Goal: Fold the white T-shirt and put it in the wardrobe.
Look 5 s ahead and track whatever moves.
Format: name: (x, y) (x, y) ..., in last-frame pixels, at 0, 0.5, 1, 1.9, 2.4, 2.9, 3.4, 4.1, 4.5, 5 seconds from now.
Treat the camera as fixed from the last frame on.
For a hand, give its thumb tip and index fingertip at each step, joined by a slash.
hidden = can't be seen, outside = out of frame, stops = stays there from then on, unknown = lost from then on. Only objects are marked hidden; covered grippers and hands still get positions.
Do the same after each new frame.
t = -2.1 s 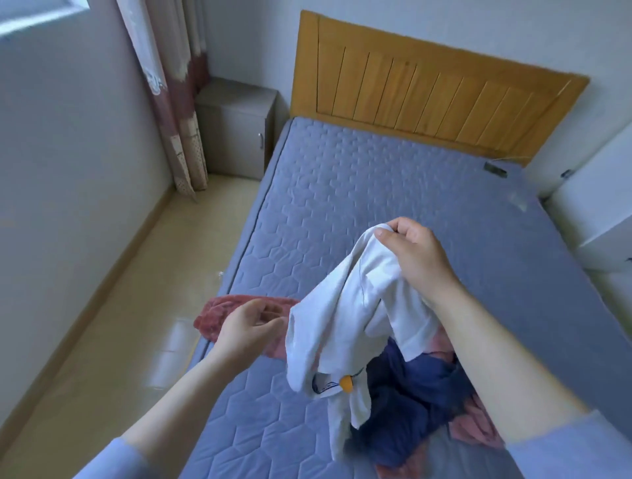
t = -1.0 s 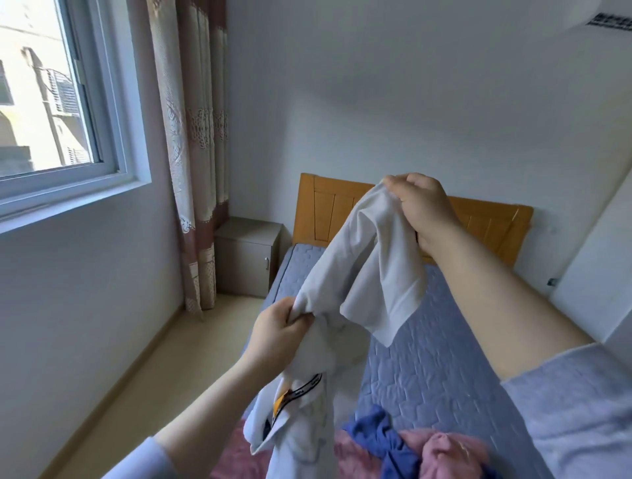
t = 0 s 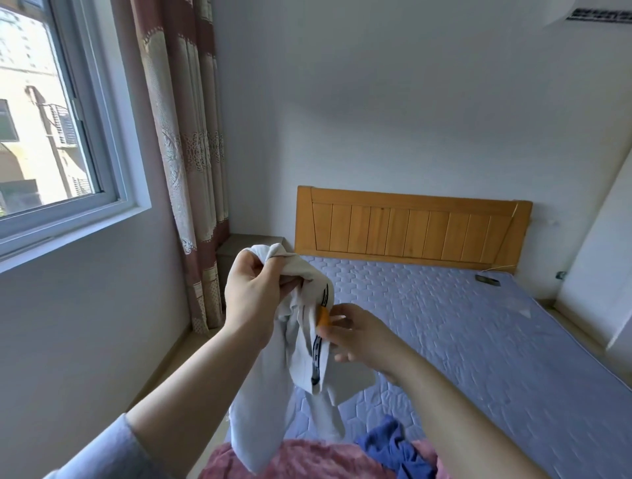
white T-shirt: (286, 351) (289, 376) (301, 376) (313, 383) (306, 376) (317, 375) (326, 388) (379, 415) outside hidden
left hand: (281, 249)/(275, 261) (259, 255)/(254, 270) (255, 293)/(241, 302) (288, 291)/(264, 295) (252, 257)/(223, 271) (262, 270)/(226, 281) (261, 291)/(278, 303) (263, 318)/(258, 318) (247, 367)/(228, 368) outside
right hand: (315, 326)/(321, 324) (336, 270)/(337, 283) (309, 243)/(304, 245) (365, 277)/(394, 285) (375, 273)/(378, 288) (382, 270)/(412, 288) (418, 307)/(425, 301) (448, 312)/(440, 321) (501, 395)/(520, 392) outside

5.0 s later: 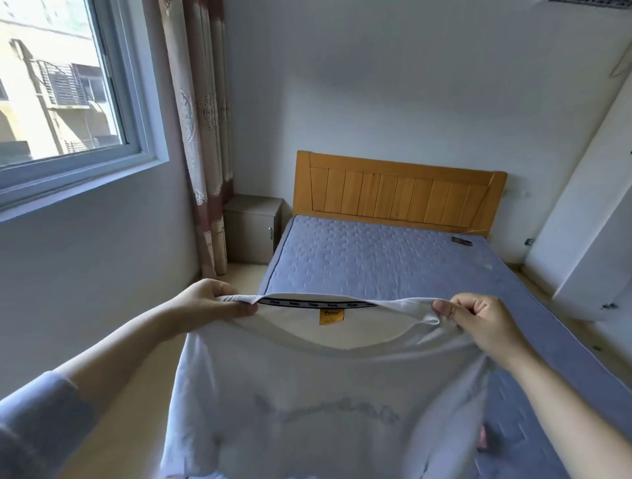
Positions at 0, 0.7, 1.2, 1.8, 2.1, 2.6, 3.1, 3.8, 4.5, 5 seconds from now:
white T-shirt: (331, 410) (329, 408) (328, 386) (322, 389) (319, 398) (320, 392) (319, 390) (299, 385) (296, 378) (293, 385)
left hand: (258, 309)/(236, 317) (280, 347)/(265, 357) (280, 340)/(273, 343) (286, 340)/(280, 347) (289, 352)/(287, 353) (294, 351)/(292, 351) (287, 344)/(287, 353) (263, 371)/(258, 374) (249, 369)/(240, 366) (236, 380)/(225, 385)
right hand: (436, 302)/(463, 325) (384, 358)/(400, 365) (378, 353)/(376, 350) (364, 348)/(369, 349) (358, 367)/(353, 361) (354, 350)/(355, 351) (349, 356)/(349, 346) (281, 357)/(276, 355) (283, 349)/(285, 351) (267, 355)/(272, 360)

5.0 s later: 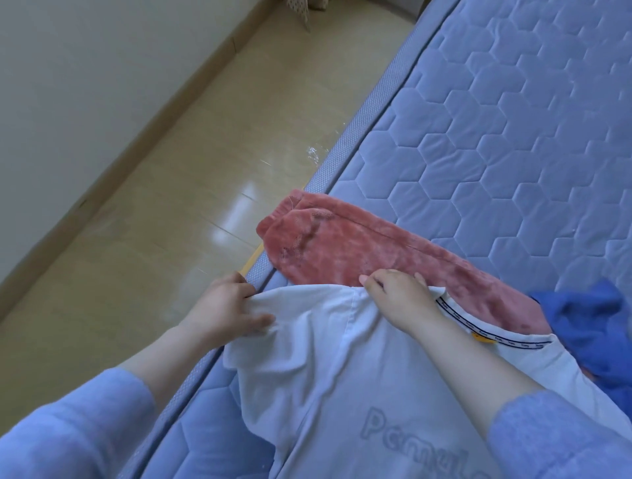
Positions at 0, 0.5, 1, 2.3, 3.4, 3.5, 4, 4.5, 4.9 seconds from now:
white T-shirt: (405, 415) (403, 415) (428, 422) outside outside outside (426, 471) (426, 471) (428, 463)
left hand: (275, 316)/(252, 307) (263, 332)/(256, 322) (272, 309)/(269, 318) (338, 425)/(363, 393) (328, 368)/(323, 360) (328, 368)/(323, 361) (431, 389)/(430, 383) (631, 457)/(624, 442) outside
right hand: (362, 278)/(369, 291) (367, 268)/(372, 270) (343, 350)/(346, 332) (401, 395)/(397, 377) (444, 369)/(433, 373) (457, 382)/(443, 372) (530, 444)/(527, 433) outside outside

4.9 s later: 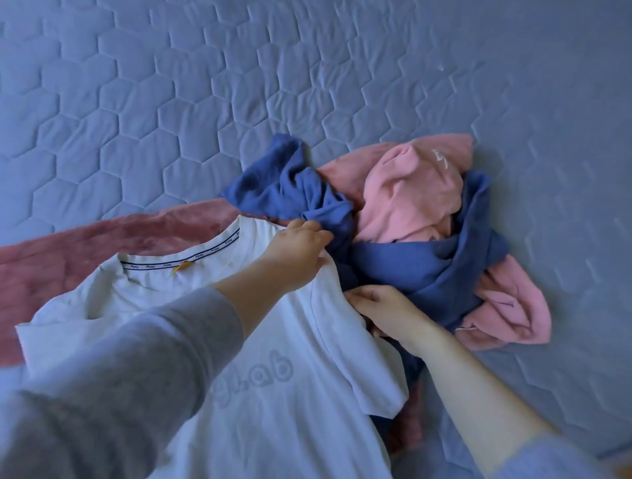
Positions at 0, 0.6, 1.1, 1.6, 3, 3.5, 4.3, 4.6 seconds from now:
white T-shirt: (257, 385) (255, 382) (262, 383) (269, 379) (256, 439) (234, 424) (217, 413) (213, 401)
left hand: (326, 253)/(327, 235) (317, 244)/(310, 236) (316, 237)/(321, 234) (379, 251)/(379, 236) (354, 249)/(365, 250) (211, 325)/(225, 295) (86, 336)/(113, 284) (108, 326)/(83, 274)
right hand: (343, 295)/(338, 309) (446, 257)/(441, 267) (446, 259)/(429, 263) (451, 309)/(449, 304) (430, 434)/(431, 431) (311, 453)/(301, 424) (271, 296)/(254, 264) (279, 295)/(265, 223)

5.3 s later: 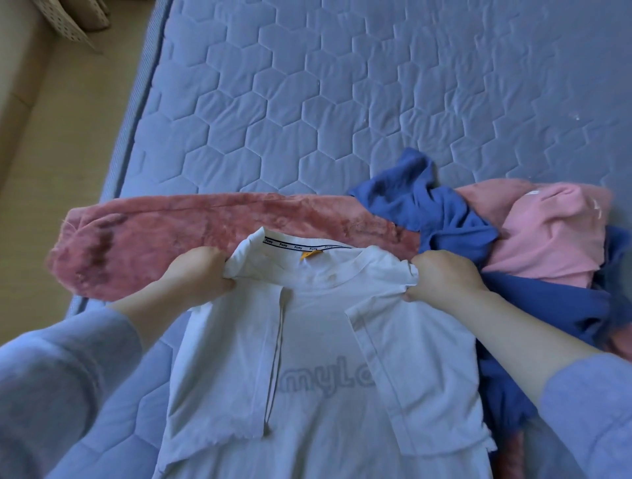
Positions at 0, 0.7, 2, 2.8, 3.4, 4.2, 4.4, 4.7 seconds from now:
white T-shirt: (324, 390) (328, 309) (329, 263) (328, 332) (328, 345) (324, 363) (326, 372) (329, 380)
left hand: (230, 279)/(219, 278) (242, 179)/(234, 185) (265, 132)/(257, 128) (192, 323)/(186, 312) outside outside outside outside
right hand: (404, 290)/(421, 279) (418, 203)/(431, 197) (400, 130)/(403, 126) (359, 345)/(348, 322) outside/(264, 470) outside outside outside

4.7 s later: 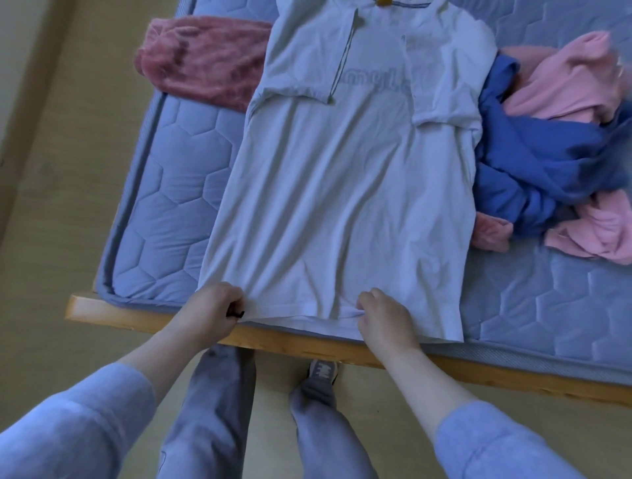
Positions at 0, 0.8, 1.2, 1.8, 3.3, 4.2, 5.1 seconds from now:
white T-shirt: (355, 178) (344, 179) (357, 179) (350, 182) (369, 123) (366, 119) (377, 98)
left hand: (231, 314)/(238, 315) (339, 316)/(344, 310) (336, 322)/(335, 327) (346, 323)/(337, 322) (324, 26)/(324, 19) (307, 1)/outside outside
right hand: (369, 309)/(359, 306) (456, 303)/(452, 324) (498, 334)/(508, 347) (481, 250)/(485, 247) (457, 42)/(453, 34) (449, 50)/(460, 33) (501, 39)/(519, 12)

